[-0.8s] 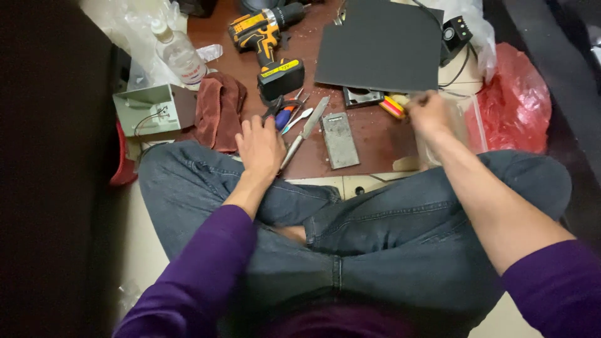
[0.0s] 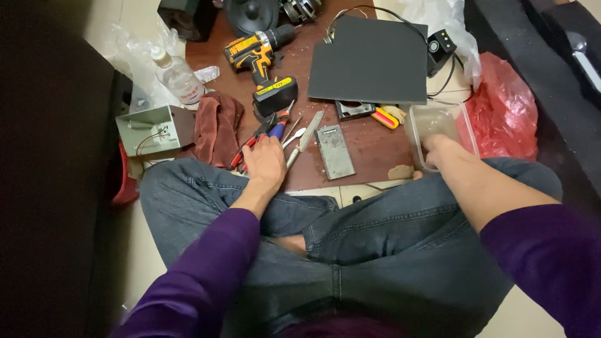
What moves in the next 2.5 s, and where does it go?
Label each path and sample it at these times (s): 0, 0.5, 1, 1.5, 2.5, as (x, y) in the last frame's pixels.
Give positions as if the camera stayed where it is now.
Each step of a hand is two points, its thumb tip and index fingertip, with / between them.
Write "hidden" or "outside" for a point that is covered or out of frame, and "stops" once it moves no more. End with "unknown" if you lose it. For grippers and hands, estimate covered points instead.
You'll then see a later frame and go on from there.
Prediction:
left hand: (275, 152)/(274, 148) (275, 156)/(273, 147) (279, 152)/(273, 144) (294, 163)/(288, 154) (296, 162)/(290, 158)

